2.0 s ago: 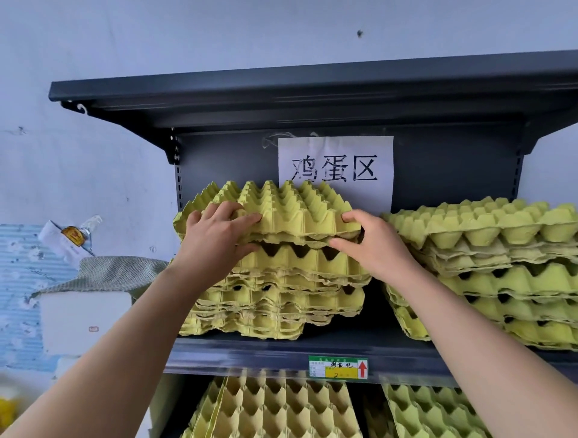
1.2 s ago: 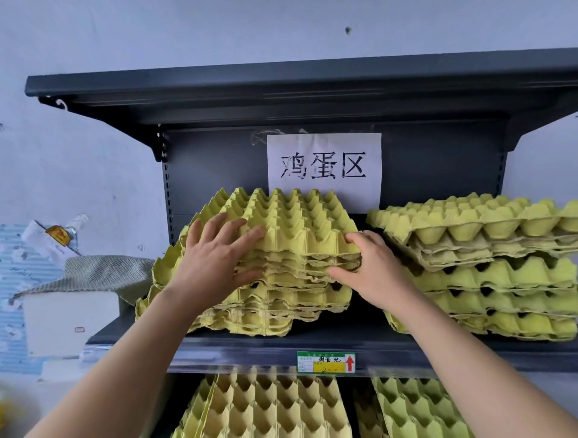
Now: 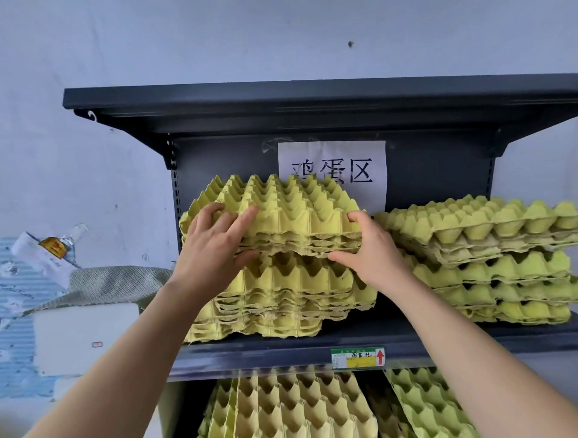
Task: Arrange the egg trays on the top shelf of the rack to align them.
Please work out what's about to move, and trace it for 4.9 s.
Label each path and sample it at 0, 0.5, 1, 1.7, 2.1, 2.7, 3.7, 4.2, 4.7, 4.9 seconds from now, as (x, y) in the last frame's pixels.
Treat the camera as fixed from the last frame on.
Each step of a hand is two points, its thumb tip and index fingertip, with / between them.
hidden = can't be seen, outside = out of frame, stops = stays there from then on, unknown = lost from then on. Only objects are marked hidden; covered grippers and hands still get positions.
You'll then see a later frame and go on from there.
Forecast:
stack of yellow-green egg trays: (275, 219) (272, 245) (271, 247) (270, 254) (274, 239) (299, 237) (294, 245) (269, 255) stops
left hand: (254, 254)/(249, 206) (258, 289)/(253, 233) (237, 290)/(204, 235) (241, 295)/(206, 250) (242, 273)/(206, 229) (269, 275)/(233, 233) (264, 291)/(227, 236) (238, 299)/(203, 242) (240, 310)/(203, 247) (238, 308)/(202, 247)
right hand: (329, 250)/(346, 211) (321, 283)/(337, 236) (322, 277)/(346, 224) (319, 288)/(339, 244) (327, 268)/(344, 226) (352, 272)/(370, 229) (345, 273)/(365, 230) (321, 282)/(338, 240) (316, 289)/(344, 239) (315, 287)/(340, 238)

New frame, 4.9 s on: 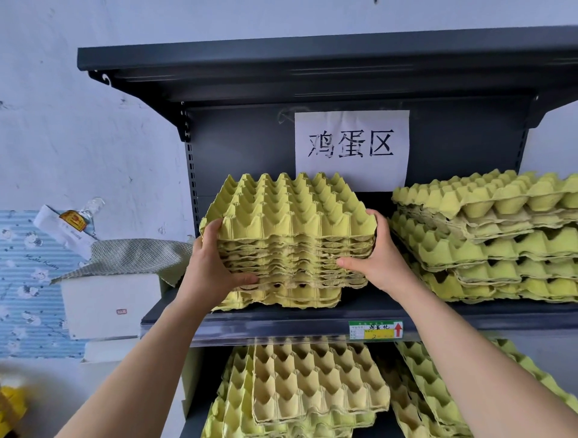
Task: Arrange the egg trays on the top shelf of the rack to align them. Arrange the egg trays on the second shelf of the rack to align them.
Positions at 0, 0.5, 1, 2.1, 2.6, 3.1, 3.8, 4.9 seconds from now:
stack of yellow-green egg trays: (289, 230) (270, 223) (267, 233) (273, 248) (275, 265) (278, 272) (278, 253) (226, 252)
stack of yellow and beige egg trays: (495, 224) (495, 224) (495, 224) (495, 224) (495, 224) (495, 224) (495, 224) (470, 223)
left hand: (259, 279)/(222, 218) (232, 268)/(196, 206) (223, 277)/(191, 217) (234, 213)/(218, 211) (247, 197)/(244, 195) (247, 205)/(243, 201) (231, 273)/(188, 213) (446, 223)/(414, 191)
right hand: (336, 260)/(362, 211) (313, 248)/(340, 200) (301, 258)/(330, 210) (298, 220)/(318, 203) (286, 200)/(292, 190) (284, 210)/(291, 201) (298, 253)/(318, 211) (520, 221)/(516, 190)

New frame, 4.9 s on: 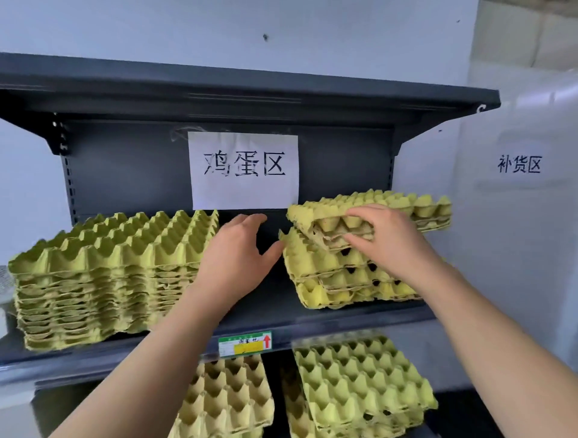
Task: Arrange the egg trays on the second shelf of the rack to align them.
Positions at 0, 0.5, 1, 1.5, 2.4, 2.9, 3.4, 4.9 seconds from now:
stack of yellow and beige egg trays: (366, 235) (344, 234) (341, 223) (341, 227) (338, 221) (333, 228) (344, 226) (341, 233)
left hand: (283, 237)/(263, 208) (341, 219)/(331, 211) (341, 196)/(331, 188) (344, 204)/(331, 193) (336, 196)/(357, 189) (341, 208)/(338, 181) (381, 208)/(368, 204) (350, 221)/(334, 210)
right hand: (342, 233)/(344, 208) (417, 216)/(419, 199) (427, 186)/(436, 194) (425, 193)/(428, 196) (434, 195)/(425, 169) (420, 215)/(417, 191) (402, 209)/(396, 184) (411, 214)/(403, 191)

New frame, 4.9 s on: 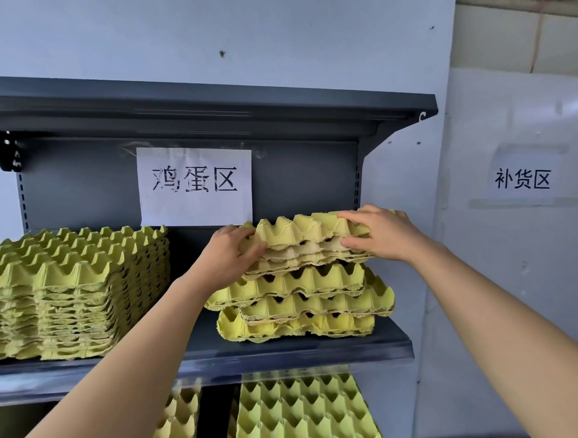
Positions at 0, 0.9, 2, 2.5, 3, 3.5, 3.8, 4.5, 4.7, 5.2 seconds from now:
stack of yellow and beige egg trays: (309, 253) (295, 239) (291, 268) (291, 249) (313, 270) (309, 272) (309, 272) (306, 252) (294, 257) (295, 277)
left hand: (265, 243)/(257, 230) (261, 255)/(239, 209) (246, 313)/(240, 250) (249, 289)/(236, 233) (280, 305)/(268, 249) (282, 327)/(269, 252) (279, 322)/(261, 255) (275, 299)/(254, 245) (256, 303)/(236, 247) (259, 322)/(237, 267)
right hand: (340, 236)/(338, 210) (335, 241)/(337, 209) (331, 298)/(326, 253) (342, 278)/(333, 233) (366, 301)/(357, 256) (368, 317)/(368, 250) (367, 307)/(386, 244) (360, 284)/(378, 238) (343, 286)/(362, 240) (339, 305)/(356, 260)

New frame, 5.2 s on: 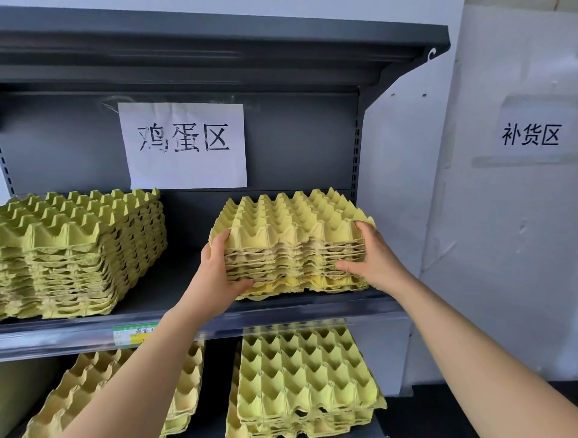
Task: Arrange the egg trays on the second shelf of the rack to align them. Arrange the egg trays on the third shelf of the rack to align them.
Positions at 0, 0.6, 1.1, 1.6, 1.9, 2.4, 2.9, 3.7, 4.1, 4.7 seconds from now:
stack of yellow and beige egg trays: (293, 240) (298, 245) (297, 256) (310, 268) (310, 260) (301, 245) (330, 229) stops
tan-topped stack of egg trays: (131, 390) (131, 390) (131, 390) (131, 390) (131, 390) (131, 390) (131, 390) outside (15, 404) outside
left hand: (255, 280)/(231, 227) (265, 247)/(226, 214) (259, 201)/(244, 198) (260, 206)/(244, 202) (255, 215)/(238, 204) (255, 254)/(238, 226) (150, 416)/(149, 396) (51, 432)/(51, 408) outside/(53, 425) (38, 437)/(33, 407)
right hand: (335, 263)/(354, 218) (351, 220)/(360, 209) (322, 197)/(328, 189) (318, 207)/(327, 204) (321, 212)/(330, 206) (316, 237)/(327, 215) (213, 398)/(209, 372) (161, 406)/(177, 383) (164, 420)/(180, 397) (150, 409)/(167, 385)

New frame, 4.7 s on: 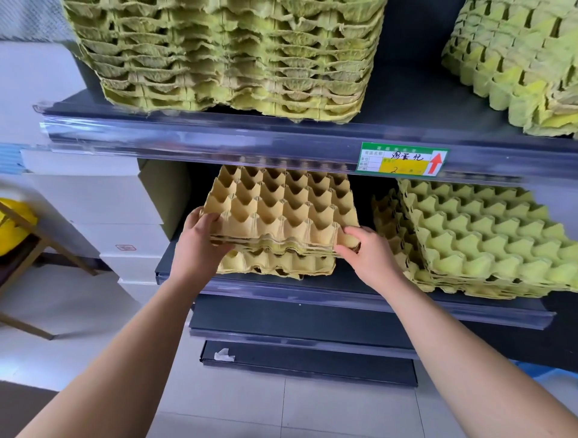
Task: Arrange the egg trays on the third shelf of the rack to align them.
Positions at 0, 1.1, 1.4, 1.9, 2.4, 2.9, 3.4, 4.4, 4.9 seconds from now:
tan-topped stack of egg trays: (280, 212) (261, 212) (247, 212) (247, 214) (259, 219) (291, 220) (267, 215) (279, 223) (279, 228)
left hand: (232, 245)/(218, 218) (218, 253)/(200, 220) (203, 253)/(187, 221) (211, 264)/(187, 224) (222, 260)/(190, 220) (251, 254)/(222, 222) (222, 230)/(195, 230) (238, 238)/(234, 246) (247, 248)/(238, 262)
right hand: (336, 243)/(343, 224) (310, 249)/(316, 231) (291, 248)/(297, 232) (288, 256)/(295, 240) (306, 259)/(312, 241) (348, 260)/(354, 241) (325, 251)/(331, 232) (341, 255)/(342, 236) (335, 245)/(342, 225)

